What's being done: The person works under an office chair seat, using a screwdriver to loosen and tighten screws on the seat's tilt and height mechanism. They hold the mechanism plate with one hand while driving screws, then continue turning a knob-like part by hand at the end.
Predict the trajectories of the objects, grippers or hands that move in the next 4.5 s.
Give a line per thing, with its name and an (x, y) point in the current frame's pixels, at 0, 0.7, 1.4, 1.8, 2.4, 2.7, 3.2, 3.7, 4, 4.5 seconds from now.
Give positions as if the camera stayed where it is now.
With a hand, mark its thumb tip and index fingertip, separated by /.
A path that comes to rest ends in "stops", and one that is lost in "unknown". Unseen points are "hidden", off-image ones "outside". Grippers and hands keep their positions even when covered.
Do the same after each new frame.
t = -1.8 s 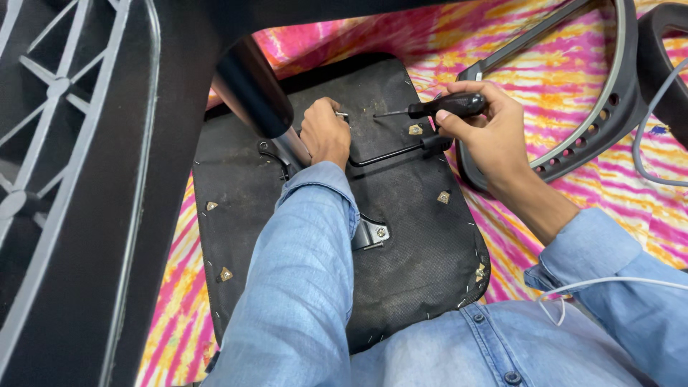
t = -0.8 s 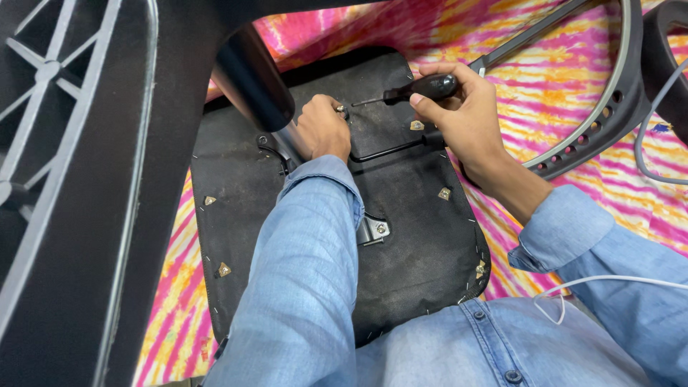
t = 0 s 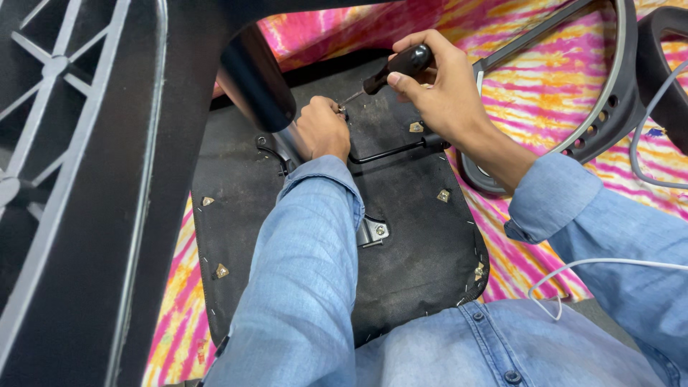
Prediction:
black-handled screwdriver: (385, 76) (383, 76) (368, 67) (358, 63) (356, 64) (348, 55) (359, 62) (349, 60) (355, 59) (355, 61)
left hand: (335, 114)/(333, 113) (337, 115)/(334, 114) (340, 116)/(339, 108) (347, 113)/(340, 106) (366, 88)/(347, 83) (359, 87)/(348, 89) (349, 92)/(344, 85) (359, 88)/(342, 84) (361, 83)/(345, 87) (343, 82)/(347, 77)
right hand: (391, 76)/(397, 51) (391, 76)/(398, 50) (364, 64)/(376, 27) (353, 47)/(357, 15) (341, 41)/(356, 36) (348, 43)/(354, 42) (342, 38)/(355, 18) (344, 39)/(338, 22) (350, 41)/(366, 22) (353, 64)/(354, 19)

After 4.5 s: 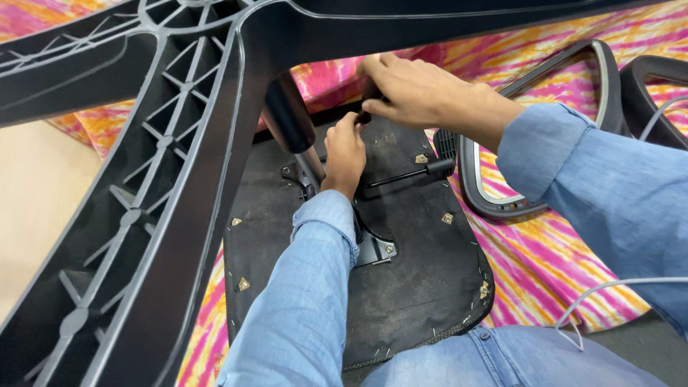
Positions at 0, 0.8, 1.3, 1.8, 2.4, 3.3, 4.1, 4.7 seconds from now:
left hand: (358, 123)/(361, 119) (361, 124)/(366, 105) (372, 118)/(367, 103) (375, 133)/(363, 118) (372, 123)/(361, 114) (369, 136)/(355, 106) (353, 149)/(353, 149) (352, 147)/(353, 144)
right hand: (365, 106)/(366, 71) (366, 107)/(364, 73) (357, 94)/(384, 82) (349, 90)/(381, 82) (352, 89)/(373, 58) (358, 83)/(370, 62) (368, 116)/(389, 88) (368, 111)/(383, 87)

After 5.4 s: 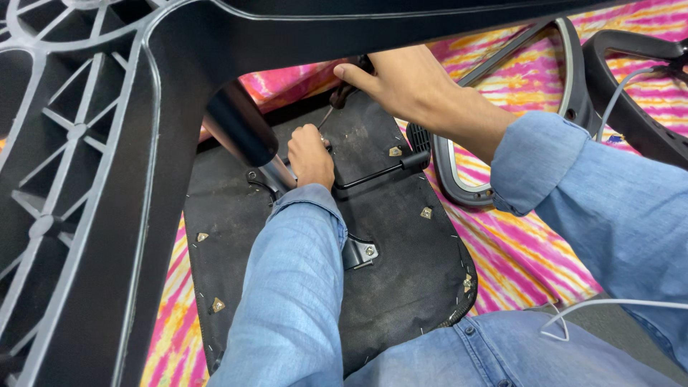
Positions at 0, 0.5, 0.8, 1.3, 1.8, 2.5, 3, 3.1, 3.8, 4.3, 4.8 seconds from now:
right hand: (341, 72)/(352, 62) (350, 78)/(362, 70) (350, 80)/(360, 65) (351, 86)/(354, 68) (349, 86)/(352, 68) (351, 90)/(351, 69) (350, 90)/(352, 71) (348, 91)/(350, 71) (335, 86)/(335, 65) (320, 76)/(329, 58) (313, 79)/(320, 63)

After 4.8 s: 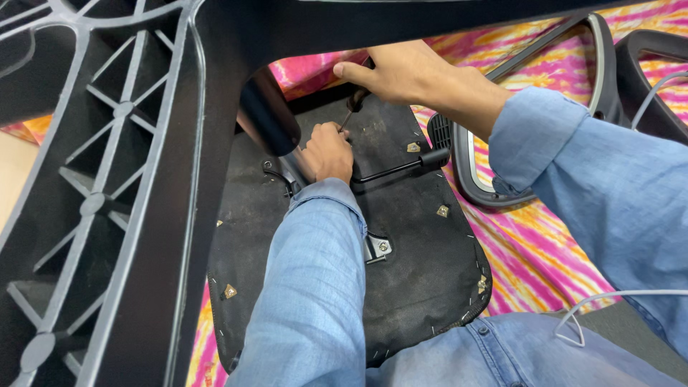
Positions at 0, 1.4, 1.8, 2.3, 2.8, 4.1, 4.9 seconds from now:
black-handled screwdriver: (359, 96) (350, 95) (356, 96) (360, 97) (353, 99) (396, 109) (400, 140)
left hand: (343, 133)/(341, 136) (337, 137)/(330, 116) (347, 138)/(325, 108) (339, 136)/(330, 107) (339, 132)/(328, 102) (335, 136)/(336, 134) (336, 140)/(325, 126)
right hand: (334, 70)/(341, 53) (346, 91)/(335, 62) (336, 65)/(357, 53) (352, 82)/(366, 70) (352, 94)/(348, 63) (408, 69)/(426, 87) (419, 113)/(428, 126)

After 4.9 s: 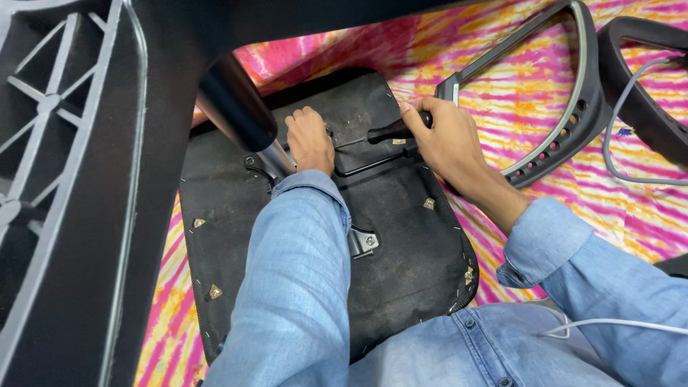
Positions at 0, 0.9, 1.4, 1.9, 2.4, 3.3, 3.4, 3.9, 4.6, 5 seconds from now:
black-handled screwdriver: (386, 132) (386, 119) (356, 94) (361, 88) (356, 88) (341, 84) (339, 83) (338, 80) (334, 85) (334, 85)
left hand: (322, 133)/(310, 119) (325, 130)/(320, 122) (326, 129)/(322, 127) (327, 129)/(321, 128) (328, 130)/(322, 128) (330, 143)/(320, 131) (330, 140)/(321, 134) (326, 144)/(297, 111) (327, 142)/(304, 113) (333, 141)/(305, 115)
right hand: (404, 104)/(414, 117) (404, 90)/(414, 96) (369, 79)/(371, 64) (374, 70)/(375, 58) (368, 69)/(366, 55) (344, 58)/(343, 46) (341, 58)/(342, 49) (338, 58)/(342, 53) (330, 67)/(334, 58) (335, 56)/(330, 50)

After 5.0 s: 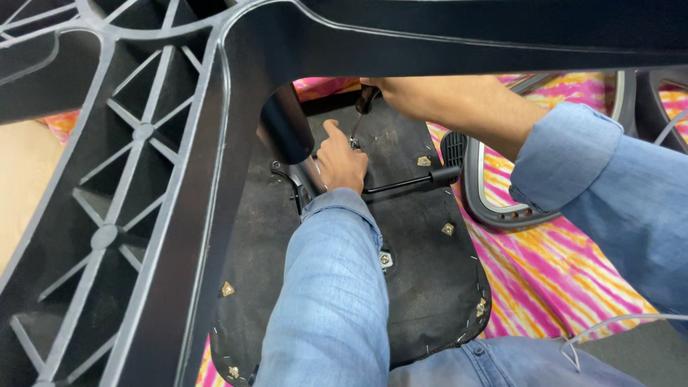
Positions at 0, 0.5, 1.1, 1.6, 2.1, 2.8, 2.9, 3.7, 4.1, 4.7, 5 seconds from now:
black-handled screwdriver: (365, 101) (364, 95) (357, 97) (360, 86) (363, 89) (360, 90) (360, 90) (358, 93) (364, 96) (362, 92) (367, 87)
left hand: (355, 153)/(332, 125) (380, 118)/(358, 94) (375, 99)/(351, 76) (365, 99)/(356, 87) (368, 105)/(362, 83) (357, 102)/(356, 84) (357, 101)/(350, 75) (367, 102)/(354, 84) (362, 105)/(364, 87) (364, 100)/(360, 90) (364, 102)/(367, 90)
right hand: (371, 74)/(366, 67) (360, 83)/(362, 69) (352, 85)/(354, 57) (362, 75)/(370, 63) (365, 78)/(376, 64) (361, 82)/(354, 62) (372, 68)/(372, 53) (363, 71)/(384, 57) (360, 85)/(371, 78) (361, 73)/(345, 53) (372, 93)/(361, 69)

